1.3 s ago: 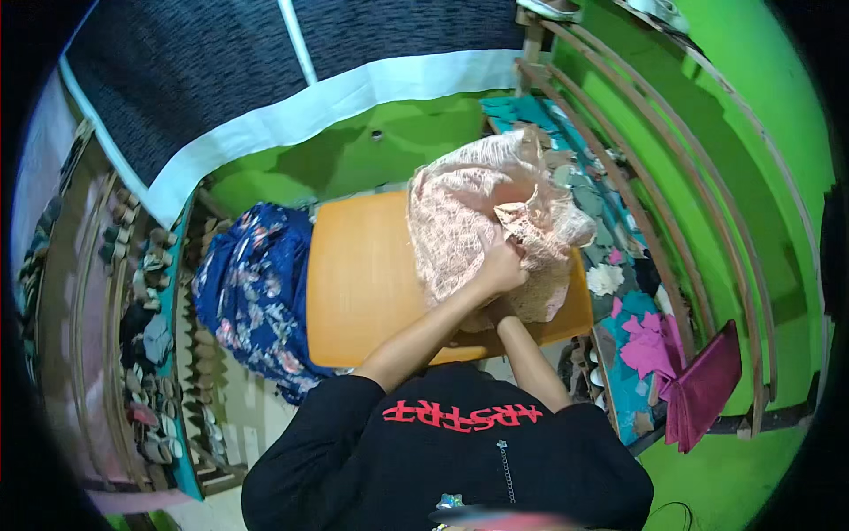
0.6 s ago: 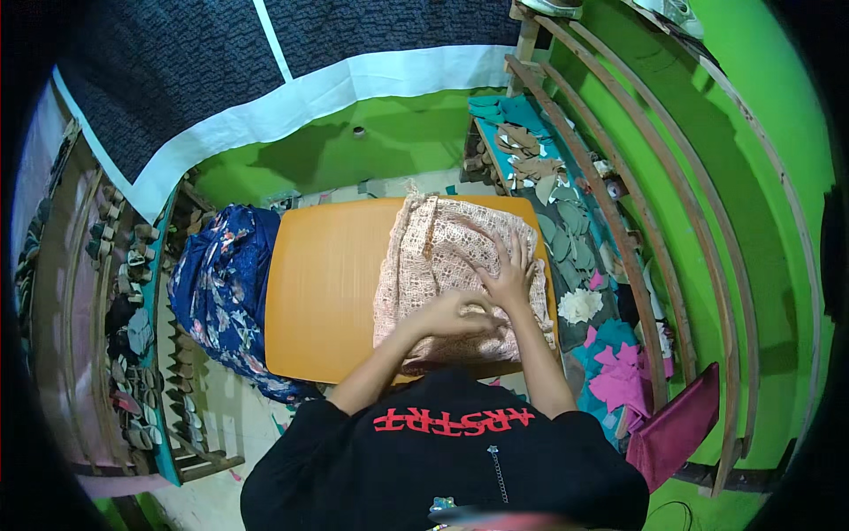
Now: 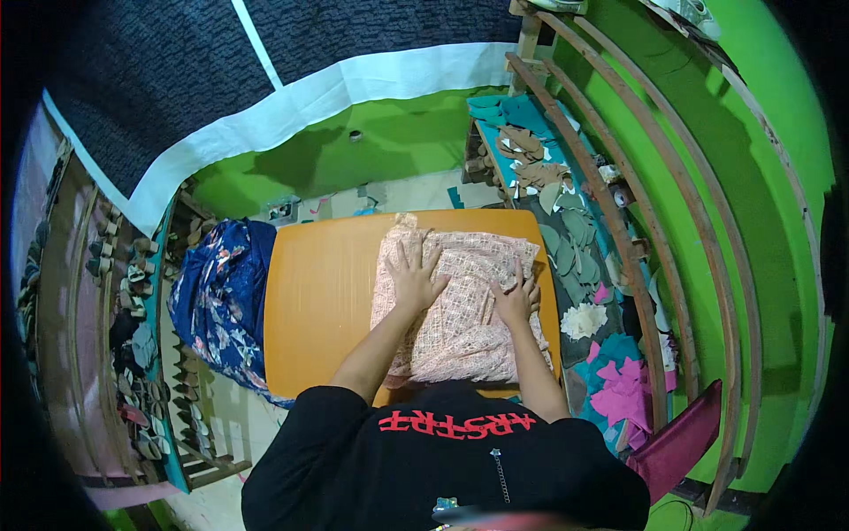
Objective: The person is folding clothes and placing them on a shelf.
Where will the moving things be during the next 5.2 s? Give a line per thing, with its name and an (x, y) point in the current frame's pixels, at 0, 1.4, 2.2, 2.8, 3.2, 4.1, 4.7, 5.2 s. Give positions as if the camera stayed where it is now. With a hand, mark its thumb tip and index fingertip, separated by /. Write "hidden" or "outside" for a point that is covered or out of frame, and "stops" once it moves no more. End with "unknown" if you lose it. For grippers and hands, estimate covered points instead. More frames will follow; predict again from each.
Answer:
pale pink lace garment: (458, 303) (452, 288) (443, 298) (594, 311) (656, 310) (635, 317) (665, 333) (661, 331)
left hand: (449, 277)/(439, 248) (484, 312)/(482, 285) (366, 327)/(368, 325) (527, 343)/(537, 337) (608, 320)/(620, 288) (601, 282)/(616, 258) (659, 292)/(672, 267) (659, 294)/(666, 268)
right hand: (495, 283)/(521, 261) (488, 293)/(533, 288) (482, 324)/(485, 322) (600, 371)/(589, 350) (650, 374)/(647, 359) (694, 369)/(682, 360) (706, 386)/(702, 381) (700, 383)/(694, 380)

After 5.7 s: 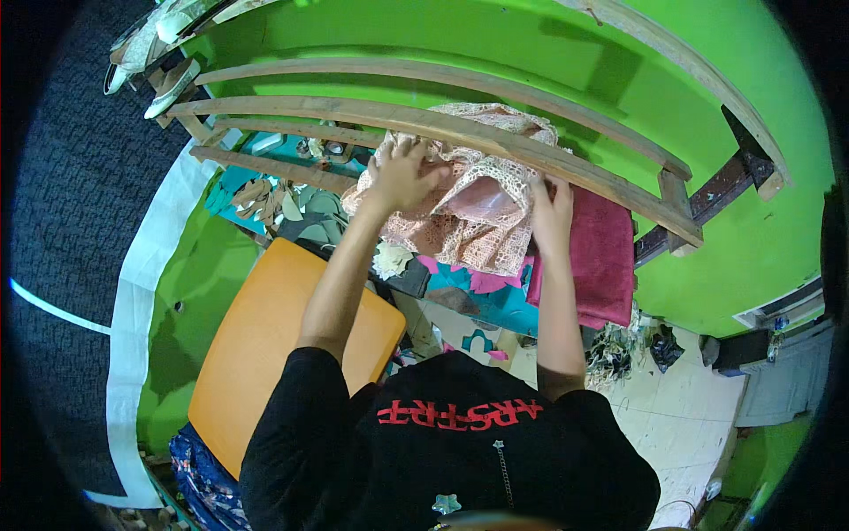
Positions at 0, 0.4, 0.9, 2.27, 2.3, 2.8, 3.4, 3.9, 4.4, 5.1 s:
pale pink lace garment: (462, 192) (448, 187) (448, 191) (442, 185) stops
navy blue floral dress: (204, 483) (204, 483) (204, 483) (204, 483) (204, 483) (204, 483) (204, 483) (211, 515) (208, 527) outside
left hand: (447, 175)/(426, 142) (461, 244)/(465, 220) (453, 267)/(428, 233) (355, 333)/(303, 292) (348, 342)/(295, 302) (279, 464)/(252, 462) (256, 493)/(258, 501) (234, 488)/(238, 495) (243, 490)/(227, 484) (235, 501)/(240, 511)
right hand: (535, 182)/(543, 174) (480, 203)/(481, 193) (490, 226)/(499, 180) (354, 303)/(343, 284) (344, 313)/(332, 292) (280, 458)/(261, 447) (280, 478)/(257, 469) (267, 474)/(243, 464) (207, 437)/(220, 451) (284, 477)/(285, 474)

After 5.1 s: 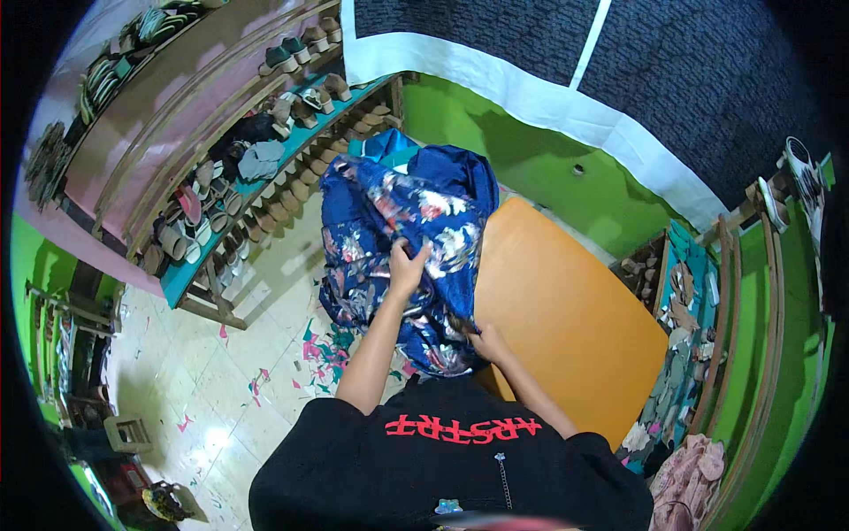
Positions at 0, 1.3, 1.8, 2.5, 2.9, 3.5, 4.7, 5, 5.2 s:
navy blue floral dress: (405, 259) (428, 282) (458, 294) (447, 298) (474, 310) (582, 361) (508, 340) (493, 333) (471, 331)
left hand: (427, 248)/(403, 239) (460, 307)/(450, 284) (437, 288)/(432, 276) (426, 285)/(414, 272) (458, 302)/(450, 297) (664, 367)/(664, 353) (493, 362)/(480, 353) (464, 329)/(415, 313) (435, 309)/(403, 315)
right hand: (468, 331)/(467, 328) (575, 252)/(574, 240) (637, 300)/(641, 288) (479, 314)/(502, 256) (519, 330)/(520, 308) (696, 389)/(706, 375) (587, 373)/(590, 363) (552, 379)/(560, 366) (503, 385)/(522, 368)

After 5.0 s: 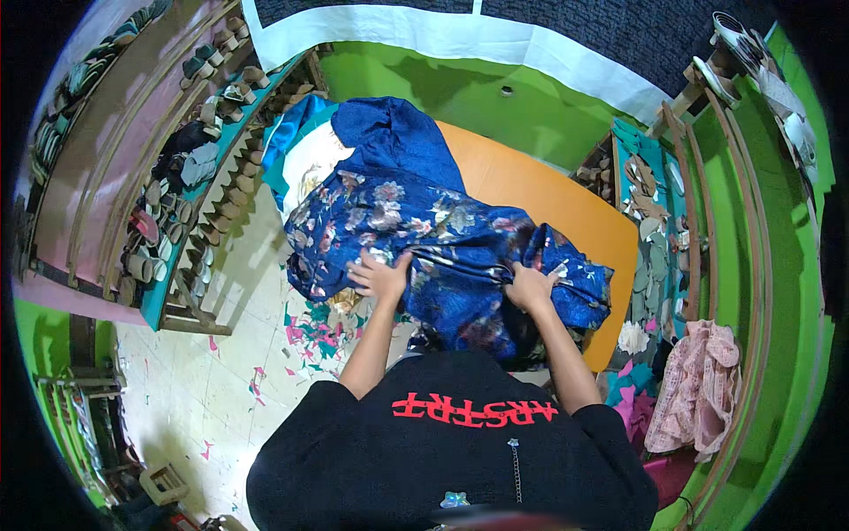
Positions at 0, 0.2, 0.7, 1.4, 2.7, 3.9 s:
navy blue floral dress: (438, 252) (412, 254) (391, 249) (387, 245) (448, 222) (443, 219)
left hand: (410, 256)/(359, 254) (375, 244)/(352, 261) (360, 239)/(380, 231) (325, 241)/(361, 231) (341, 247)/(343, 250) (366, 254)/(356, 253)
right hand: (513, 286)/(519, 271) (454, 297)/(472, 277) (442, 255)/(464, 226) (406, 295)/(421, 284) (618, 223)/(640, 230) (458, 276)/(473, 231)

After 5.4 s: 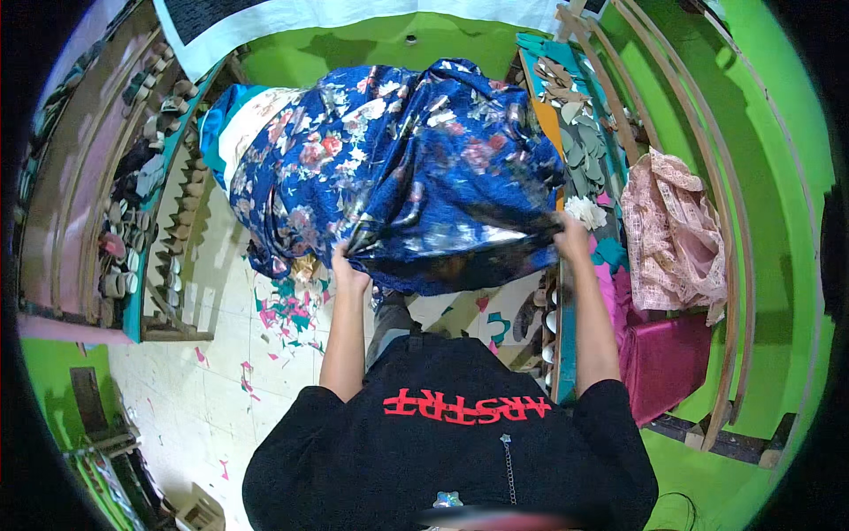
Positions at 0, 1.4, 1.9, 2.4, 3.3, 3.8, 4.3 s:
navy blue floral dress: (405, 179) (314, 170) (362, 186) (365, 158) (352, 147) (378, 144) (336, 163)
left hand: (342, 240)/(357, 233) (159, 184)/(165, 168) (273, 205)/(286, 203) (300, 173)/(312, 174) (362, 153)/(365, 169) (361, 157)/(357, 187) (310, 190)/(307, 215)
right hand: (560, 235)/(556, 215) (519, 208)/(518, 189) (339, 315)/(342, 288) (461, 149)/(482, 126) (418, 139)/(417, 134) (542, 133)/(538, 136) (395, 186)/(400, 190)

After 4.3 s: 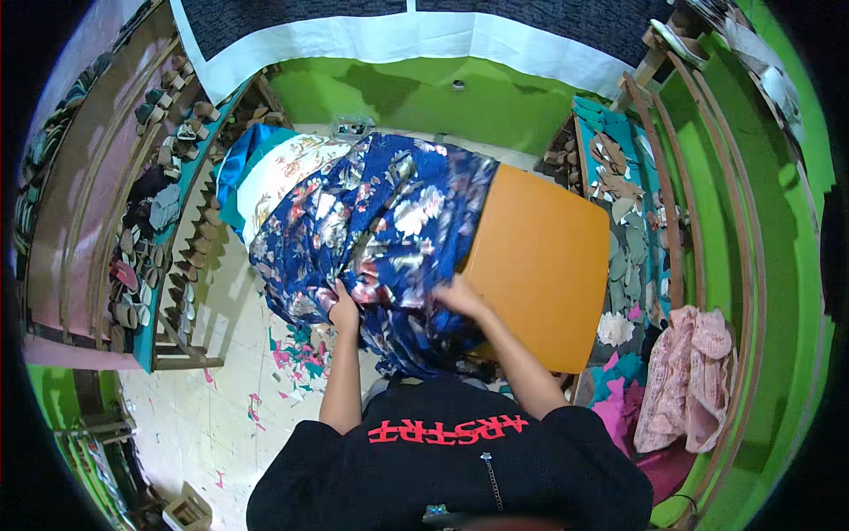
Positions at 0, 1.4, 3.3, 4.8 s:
navy blue floral dress: (378, 246) (350, 328) (418, 374) (464, 291)
left hand: (345, 274)/(339, 291) (381, 440)/(385, 435) (367, 268)/(377, 260) (299, 96)/(303, 92)
right hand: (440, 287)/(444, 288) (396, 420)/(410, 401) (597, 365)/(599, 359) (697, 229)/(698, 232)

